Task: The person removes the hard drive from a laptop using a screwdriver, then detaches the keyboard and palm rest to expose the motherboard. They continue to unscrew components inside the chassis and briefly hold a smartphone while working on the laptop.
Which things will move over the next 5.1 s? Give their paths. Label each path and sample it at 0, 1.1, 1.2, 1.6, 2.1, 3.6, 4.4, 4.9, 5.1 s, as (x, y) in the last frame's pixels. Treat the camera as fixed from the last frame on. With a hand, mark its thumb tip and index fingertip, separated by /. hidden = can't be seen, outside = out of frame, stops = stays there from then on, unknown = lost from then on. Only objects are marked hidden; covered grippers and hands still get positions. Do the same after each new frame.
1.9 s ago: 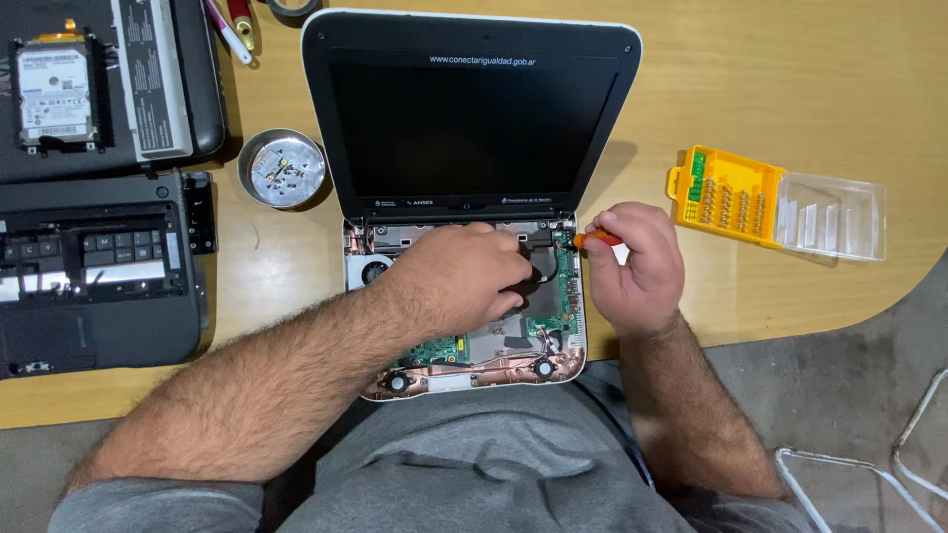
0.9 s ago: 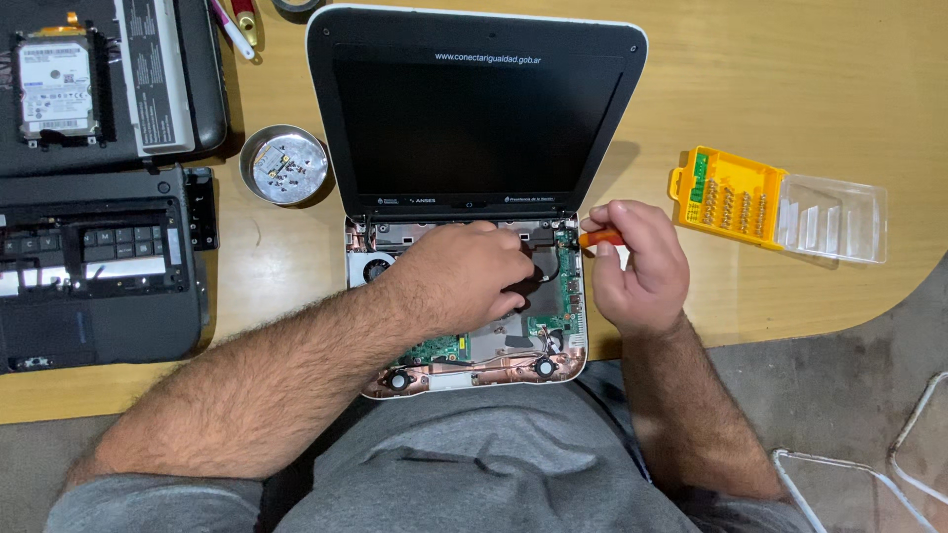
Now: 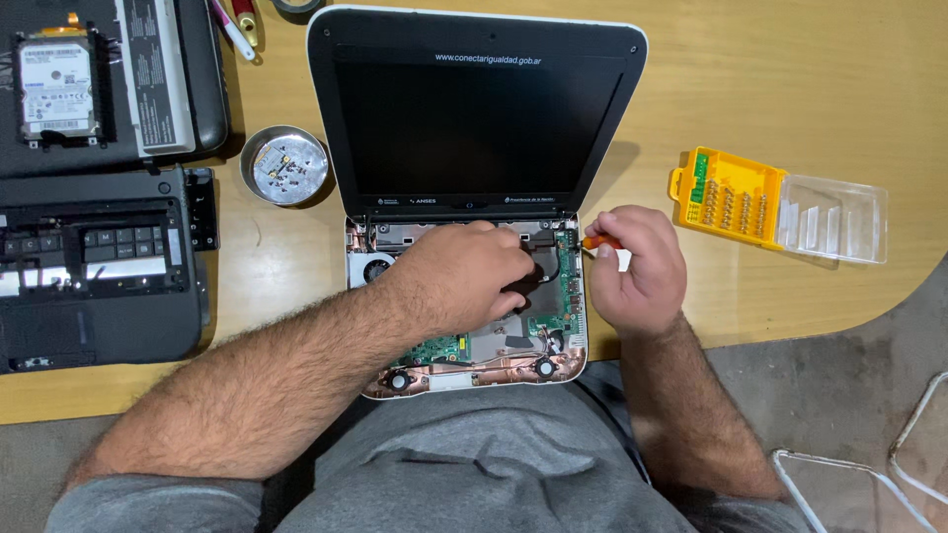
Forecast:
small orange-handled screwdriver: (595, 241) (574, 253) (573, 253) (571, 252) (567, 248) (563, 251) (593, 275) (592, 350) (572, 363)
tiny metal screw: hidden hidden hidden hidden hidden hidden hidden (548, 326) (515, 325)
left hand: (520, 303)/(517, 279) (516, 303)/(516, 278) (515, 303)/(517, 278) (517, 303)/(517, 279) (519, 304)/(518, 278) (517, 307)/(518, 280) (537, 282)/(540, 259) (545, 324)/(546, 320) (505, 321)/(511, 324)
right hand: (606, 237)/(601, 217) (563, 247)/(570, 247) (563, 250)/(569, 250) (564, 253)/(567, 248) (562, 252)/(571, 245) (559, 255)/(561, 225) (555, 264)/(575, 255) (547, 324)/(555, 341) (537, 340)/(541, 354)

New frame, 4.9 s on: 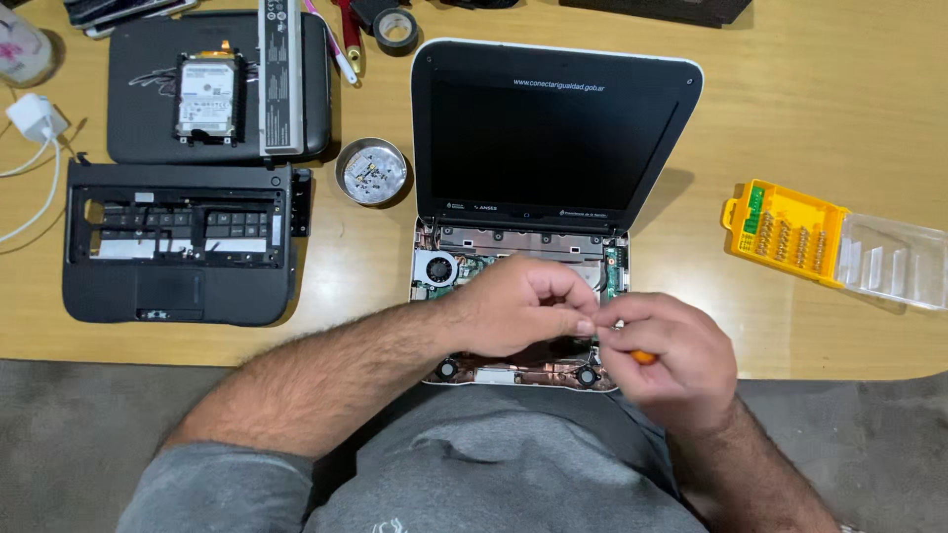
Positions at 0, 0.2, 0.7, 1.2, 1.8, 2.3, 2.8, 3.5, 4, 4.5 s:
small orange-handled screwdriver: (637, 354) (617, 363) (680, 295) hidden hidden hidden (662, 296) stops
tiny metal screw: (595, 327) (565, 323) (370, 172) hidden hidden hidden hidden hidden hidden hidden
left hand: (593, 324)/(594, 322) (556, 317)/(561, 322) (352, 174)/(352, 175) (382, 196)/(377, 193) (305, 296)/(447, 204) (504, 319)/(502, 265) (422, 311)/(409, 315) (408, 301)/(399, 307) (407, 300)/(399, 305) (495, 321)/(479, 314)
right hand: (595, 327)/(601, 341) (585, 339)/(588, 350) (671, 296)/(667, 272) (653, 274)/(651, 262) (841, 403)/(722, 241) (594, 336)/(599, 262) (678, 6)/outside outside outside outside

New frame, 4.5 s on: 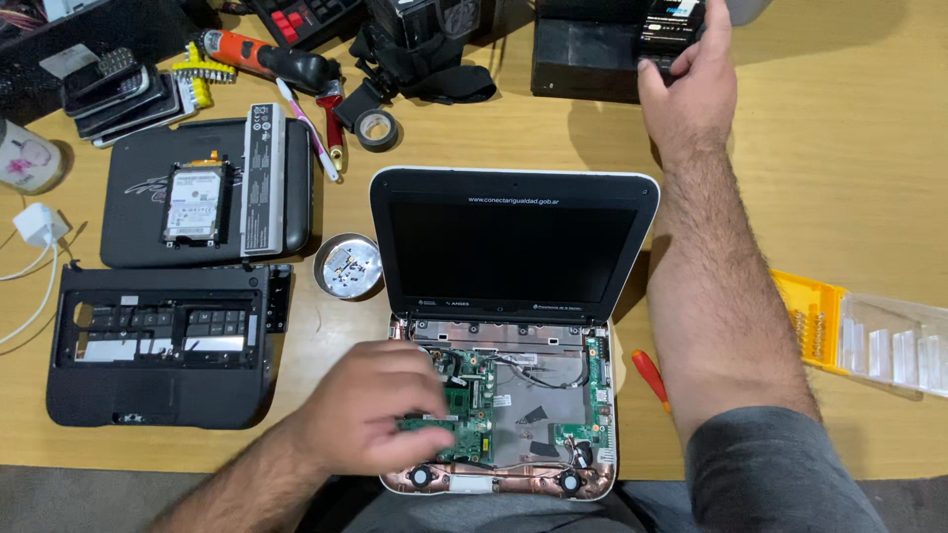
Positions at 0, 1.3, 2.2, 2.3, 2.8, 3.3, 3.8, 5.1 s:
left hand: (455, 437)/(443, 424) (498, 466)/(494, 437) stops
right hand: (650, 65)/outside (647, 74)/(660, 69) (642, 72)/(679, 29) (644, 70)/(702, 11) (635, 76)/(663, 28) (632, 77)/(679, 3) (634, 76)/(663, 26) (631, 74)/(666, 13)

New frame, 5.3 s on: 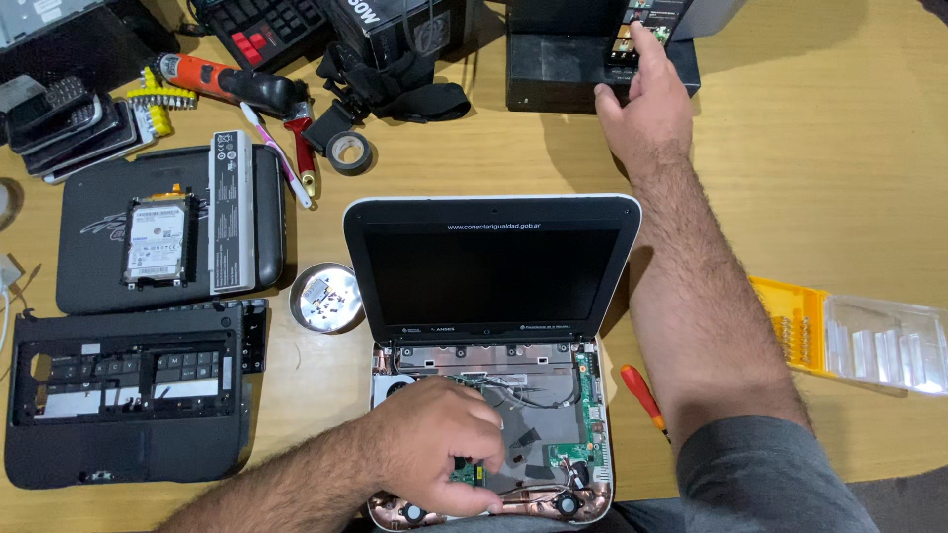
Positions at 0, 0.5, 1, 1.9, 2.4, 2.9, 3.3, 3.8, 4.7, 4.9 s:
right hand: (604, 91)/(636, 25) (603, 88)/(634, 45) (607, 88)/(636, 50) (613, 86)/(666, 23) (611, 87)/(633, 52) (618, 82)/(655, 54) (623, 81)/(658, 57) (632, 71)/(661, 50) (627, 70)/(641, 50) (621, 75)/(631, 52)

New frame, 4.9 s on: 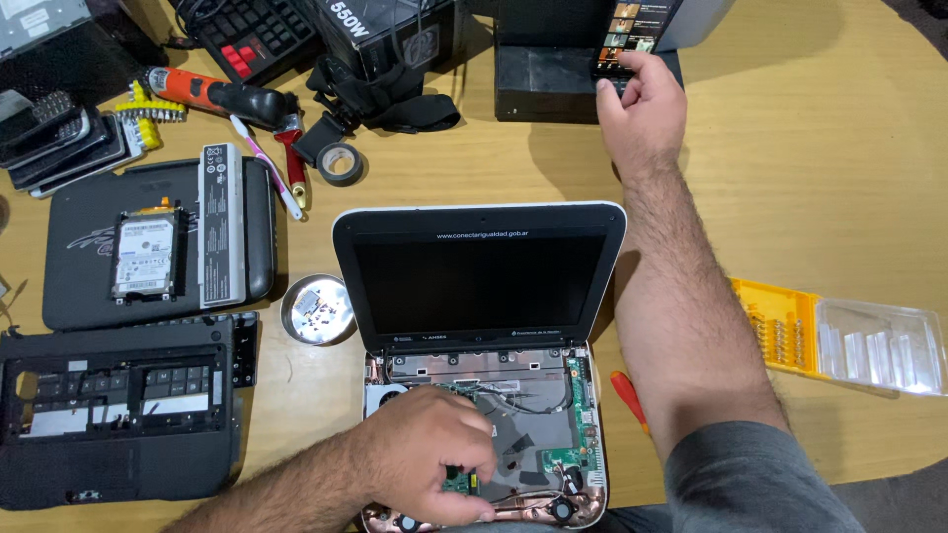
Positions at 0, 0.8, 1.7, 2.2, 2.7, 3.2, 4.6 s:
right hand: (607, 83)/(616, 60) (599, 87)/(643, 24) (600, 88)/(604, 63) (593, 91)/(595, 101) (594, 90)/(612, 47) (593, 90)/(616, 43) (613, 84)/(652, 48)

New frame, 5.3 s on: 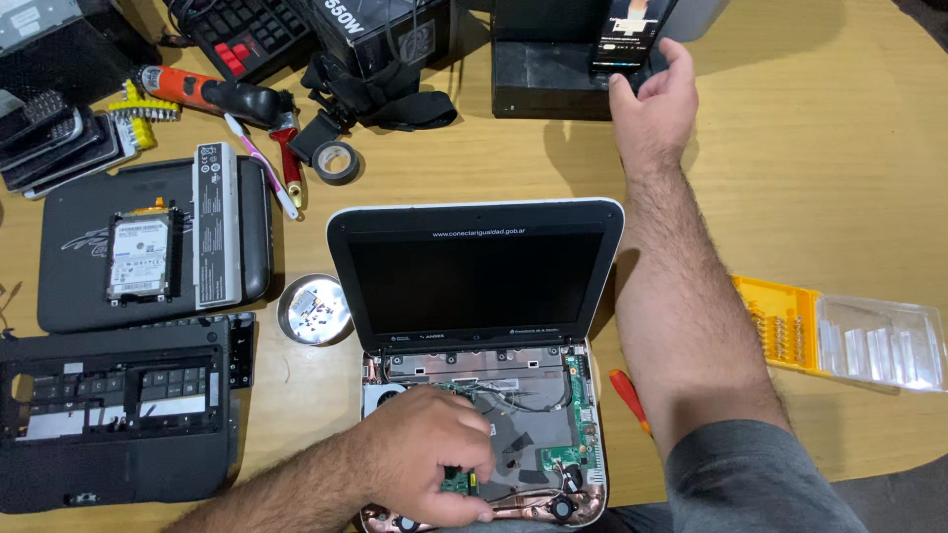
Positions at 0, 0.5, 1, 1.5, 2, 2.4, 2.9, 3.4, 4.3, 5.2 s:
right hand: (617, 79)/(661, 46) (615, 78)/(651, 42) (610, 78)/(646, 30) (611, 77)/(644, 44) (606, 83)/(619, 65) (603, 82)/(627, 39) (608, 79)/(637, 46) (607, 86)/(621, 57) (611, 71)/(653, 14) (616, 72)/(660, 13)

